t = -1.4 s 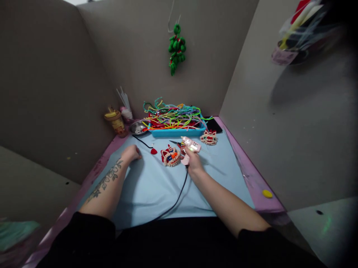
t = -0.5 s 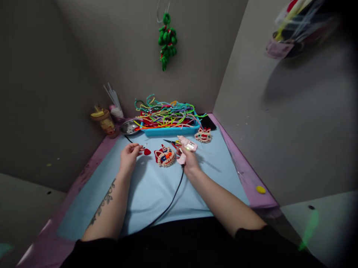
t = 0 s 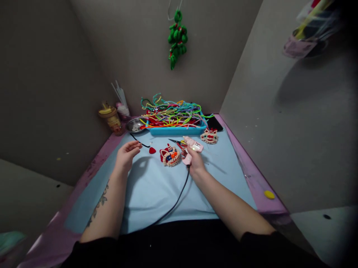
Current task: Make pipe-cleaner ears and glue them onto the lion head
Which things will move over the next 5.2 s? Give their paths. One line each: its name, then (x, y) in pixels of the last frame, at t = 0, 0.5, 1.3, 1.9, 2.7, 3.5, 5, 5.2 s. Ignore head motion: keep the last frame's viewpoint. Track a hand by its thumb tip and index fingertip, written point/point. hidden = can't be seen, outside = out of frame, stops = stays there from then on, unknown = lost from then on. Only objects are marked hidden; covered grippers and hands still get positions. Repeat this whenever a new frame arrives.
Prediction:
left hand: (140, 149)/(138, 143) (154, 160)/(154, 153) (138, 144)/(140, 145) (148, 149)/(148, 148) (124, 147)/(123, 146) (126, 145)/(122, 146) (137, 158)/(138, 158) (142, 163)/(148, 159)

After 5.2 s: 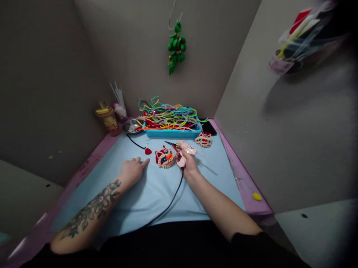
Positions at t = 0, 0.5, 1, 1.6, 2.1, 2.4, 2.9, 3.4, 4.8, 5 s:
pink hot glue gun: (186, 149) (187, 149) (188, 148) (189, 149) (190, 148) (185, 148) (185, 147) (184, 147) (114, 160) (116, 162)
pipe-cleaner lion head with orange nose: (166, 158) (166, 158) (166, 152) (164, 152) (160, 149) stops
red pipe-cleaner ear: (148, 151) (148, 151) (148, 151) (148, 151) (148, 151) (148, 152) (141, 145) (145, 149) hidden hidden
left hand: (137, 164)/(143, 160) (164, 145)/(164, 140) (164, 144)/(164, 145) (166, 141)/(164, 140) (145, 147)/(145, 146) (150, 150)/(144, 150) (147, 145)/(145, 148) (146, 146)/(147, 149) unknown
right hand: (181, 149)/(181, 150) (182, 148)/(182, 149) (183, 148)/(182, 149) (184, 148)/(183, 149) (184, 148)/(184, 147) (179, 150)/(180, 149) (180, 148)/(180, 147) (179, 149)/(179, 147) (109, 164)/(113, 164) (134, 169)/(136, 172)

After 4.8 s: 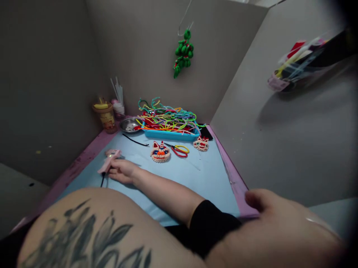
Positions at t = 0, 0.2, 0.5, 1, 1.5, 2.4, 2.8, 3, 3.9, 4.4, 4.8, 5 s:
red pipe-cleaner ear: hidden hidden (150, 136) (152, 139) (146, 138) (168, 152) (169, 151) (170, 152) stops
cream pipe cleaner: hidden hidden hidden (183, 131) (179, 128) (179, 174) (181, 175) (183, 176) (171, 159) stops
right hand: (106, 162)/(109, 162) (133, 169)/(134, 172) (181, 148)/(180, 155) (191, 133)/(189, 133) (187, 125)/(186, 127) (170, 152)/(171, 155) (172, 152)/(173, 154) (173, 153)/(173, 155) (174, 158)/(172, 160) (174, 157)/(172, 158) (172, 158)/(171, 157) (172, 158)/(173, 160)

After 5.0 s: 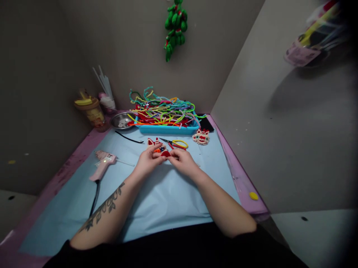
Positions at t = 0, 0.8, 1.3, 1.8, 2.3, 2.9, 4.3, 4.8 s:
red pipe-cleaner ear: (166, 153) (163, 147) (166, 154) (166, 160) (165, 163) (163, 158) (167, 153) (166, 154)
cream pipe cleaner: (167, 158) (167, 153) (168, 159) (169, 165) (167, 164) (166, 163) hidden hidden
left hand: (168, 158)/(164, 145) (165, 152)/(164, 156) (164, 158)/(160, 162) (164, 165)/(159, 167) (164, 165)/(161, 168) (163, 162)/(157, 165) (165, 155)/(163, 151) (163, 156)/(164, 154)
right hand: (168, 157)/(169, 159) (167, 155)/(168, 156) (169, 157)/(168, 156) (168, 163)/(160, 158) (166, 165)/(159, 163) (169, 161)/(165, 159) (167, 157)/(170, 160) (168, 158)/(170, 160)

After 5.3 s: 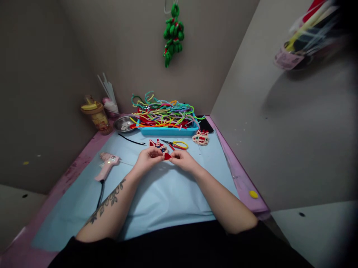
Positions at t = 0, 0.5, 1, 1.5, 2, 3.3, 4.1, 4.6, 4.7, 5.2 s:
red pipe-cleaner ear: (167, 156) (167, 155) (167, 156) (167, 160) (166, 163) (170, 164) (163, 155) (163, 156) (163, 156) (163, 160)
cream pipe cleaner: hidden hidden hidden hidden hidden (181, 184) (173, 178) (166, 160) (166, 161) (166, 164)
left hand: (165, 158)/(162, 156) (165, 157)/(164, 155) (164, 158)/(165, 157) (166, 160)/(157, 157) (166, 162)/(156, 159) (166, 164)/(166, 169) (160, 153)/(158, 158) (160, 154)/(158, 159) (160, 154)/(158, 159) (162, 157)/(158, 162)
right hand: (169, 160)/(171, 162) (169, 159)/(172, 161) (169, 160)/(172, 162) (169, 163)/(171, 164) (167, 161)/(164, 160) (170, 159)/(170, 162) (164, 165)/(167, 155) (167, 161)/(165, 156) (167, 161)/(166, 156) (166, 163)/(160, 155)

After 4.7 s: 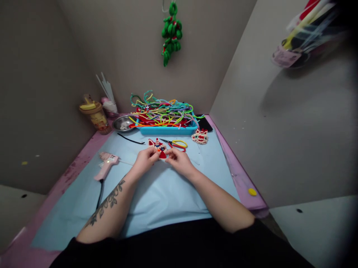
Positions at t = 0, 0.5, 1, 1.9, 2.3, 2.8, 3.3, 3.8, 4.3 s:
left hand: (160, 153)/(158, 158) (162, 156)/(158, 161) (163, 153)/(160, 157) (167, 155)/(164, 151) (165, 154)/(162, 150) (166, 159)/(164, 154) (168, 161)/(166, 156) (166, 159)/(164, 154) (164, 154)/(162, 153)
right hand: (166, 160)/(165, 155) (166, 162)/(159, 154) (167, 159)/(160, 152) (168, 156)/(162, 147) (168, 157)/(165, 156) (168, 160)/(164, 161) (166, 162)/(165, 165) (167, 160)/(166, 162) (168, 158)/(165, 160)

